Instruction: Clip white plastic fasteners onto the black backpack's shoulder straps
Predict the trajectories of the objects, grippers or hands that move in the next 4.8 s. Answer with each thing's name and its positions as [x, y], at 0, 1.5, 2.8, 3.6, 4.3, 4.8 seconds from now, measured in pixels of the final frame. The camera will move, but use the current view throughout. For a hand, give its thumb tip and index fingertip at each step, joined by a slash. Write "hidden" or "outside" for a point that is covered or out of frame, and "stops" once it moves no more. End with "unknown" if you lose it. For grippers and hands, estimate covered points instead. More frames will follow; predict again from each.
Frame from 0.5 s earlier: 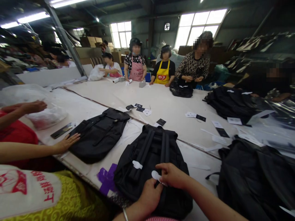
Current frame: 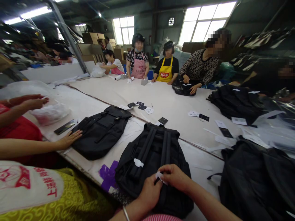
right hand: [163, 179]/[157, 176] [162, 177]/[157, 172] [164, 167]/[166, 172] [169, 177]/[168, 180] [172, 177]/[175, 188] [170, 176]/[172, 184]

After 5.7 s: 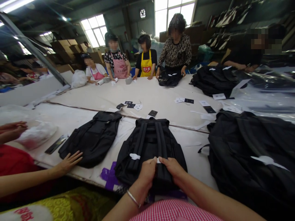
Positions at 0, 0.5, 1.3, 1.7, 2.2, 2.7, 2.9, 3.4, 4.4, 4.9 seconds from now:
white plastic fastener: [158, 160] [157, 160] [162, 165] [154, 162] [159, 162] stops
white plastic fastener: [135, 157] [135, 157] [135, 157] [136, 157] [132, 155] [138, 150] [138, 151] [139, 148] [130, 165] [134, 166]
left hand: [157, 157]/[158, 165] [163, 175]/[166, 176] [150, 172]/[151, 176] [134, 160]/[133, 154] [127, 154]/[130, 156] [125, 147]/[128, 148] [123, 150]/[130, 149] [111, 141]/[112, 143] [108, 164]/[112, 163] [95, 171]/[95, 168]
right hand: [159, 158]/[160, 162] [159, 158]/[159, 161] [161, 162]/[165, 168] [149, 160]/[149, 162] [132, 156]/[133, 156] [135, 149]/[138, 151] [133, 147]/[136, 150] [132, 148]/[137, 148] [125, 154]/[127, 155] [128, 156]/[131, 155]

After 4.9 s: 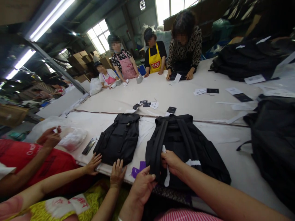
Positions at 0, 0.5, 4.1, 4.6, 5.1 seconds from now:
black backpack: [183, 152] [184, 153] [177, 147] [178, 150] [180, 153]
white plastic fastener: [166, 166] [166, 163] [153, 155] stops
right hand: [159, 156]/[162, 155] [158, 152]/[161, 152] [163, 162]/[161, 160] unknown

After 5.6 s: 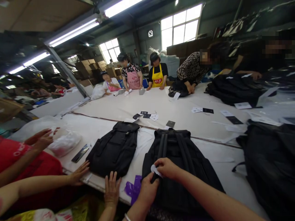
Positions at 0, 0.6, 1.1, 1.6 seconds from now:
right hand: [160, 171]/[153, 167] [157, 169]/[154, 168] [157, 166]/[159, 166] [161, 174]/[162, 177]

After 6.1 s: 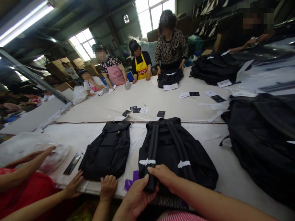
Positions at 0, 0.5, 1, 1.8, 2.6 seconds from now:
black backpack: [174, 156] [175, 156] [172, 155] [170, 158] [168, 158]
right hand: [150, 168]/[153, 178] [150, 170]/[150, 171] [157, 175]/[157, 174] [200, 151]/[199, 148] [194, 171]/[193, 174]

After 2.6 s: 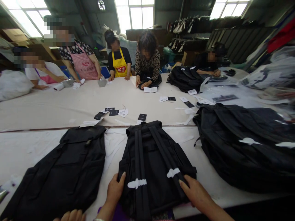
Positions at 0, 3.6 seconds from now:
black backpack: [154, 169] outside
left hand: [125, 173]/[124, 175] [290, 147]/[275, 127]
right hand: [180, 179]/[179, 181] outside

